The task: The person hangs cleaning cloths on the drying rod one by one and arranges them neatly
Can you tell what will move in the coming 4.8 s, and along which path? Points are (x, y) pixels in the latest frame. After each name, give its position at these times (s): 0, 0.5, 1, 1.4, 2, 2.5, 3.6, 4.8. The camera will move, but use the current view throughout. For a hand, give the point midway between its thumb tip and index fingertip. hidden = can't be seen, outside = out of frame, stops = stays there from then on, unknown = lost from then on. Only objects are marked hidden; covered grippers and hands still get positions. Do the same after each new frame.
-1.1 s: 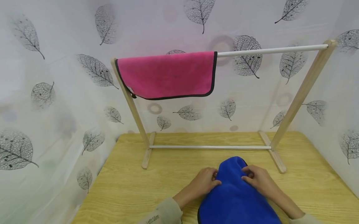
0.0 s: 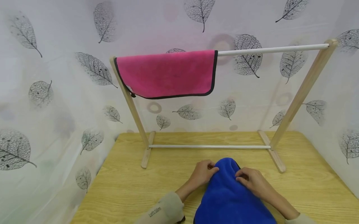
blue cloth with black trim: (231, 199) (231, 198) (230, 197) (230, 196) (231, 193) (232, 194) (232, 192) (232, 183)
left hand: (218, 169) (216, 170) (216, 172) (217, 171) (216, 166) (222, 153) (225, 160) (199, 154)
right hand: (236, 179) (237, 173) (235, 166) (234, 166) (241, 162) (240, 160) (245, 156) (273, 151)

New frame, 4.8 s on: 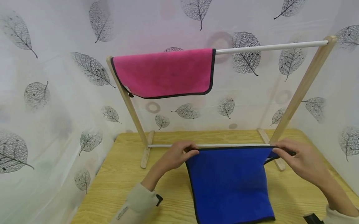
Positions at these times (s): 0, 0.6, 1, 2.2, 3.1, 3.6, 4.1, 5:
blue cloth with black trim: (231, 182) (232, 183) (232, 181) (235, 163) (246, 144) (250, 139) (254, 134) (261, 120)
left hand: (198, 154) (193, 151) (194, 148) (197, 133) (202, 120) (204, 112) (207, 107) (213, 91)
right hand: (272, 150) (277, 150) (281, 150) (299, 139) (319, 120) (326, 110) (329, 105) (335, 84)

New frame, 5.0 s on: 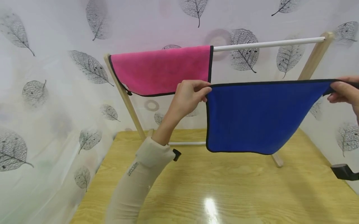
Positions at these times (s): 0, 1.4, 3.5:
blue cloth with black trim: (258, 117) (267, 83) (266, 60)
left hand: (211, 88) (220, 48) (222, 19)

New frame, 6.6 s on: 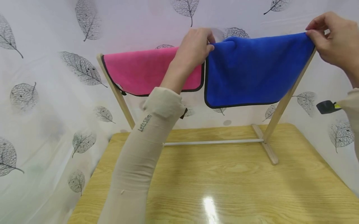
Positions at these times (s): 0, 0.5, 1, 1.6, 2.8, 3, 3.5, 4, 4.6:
right hand: (311, 27) (308, 32) (308, 35) (311, 33) (314, 31) (318, 30) (315, 31) (312, 38) (314, 31)

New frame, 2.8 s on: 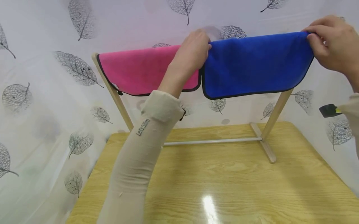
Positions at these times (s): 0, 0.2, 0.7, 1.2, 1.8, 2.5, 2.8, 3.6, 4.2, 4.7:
right hand: (311, 29) (315, 27) (312, 29) (309, 36) (311, 29) (309, 32) (311, 29) (308, 32) (311, 29) (311, 30)

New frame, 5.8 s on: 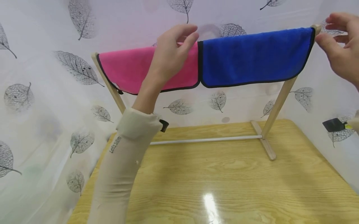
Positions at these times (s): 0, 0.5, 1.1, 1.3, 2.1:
left hand: (198, 31) (184, 52) (189, 97) (190, 108) (182, 134)
right hand: (327, 21) (307, 44) (268, 91) (256, 105) (239, 134)

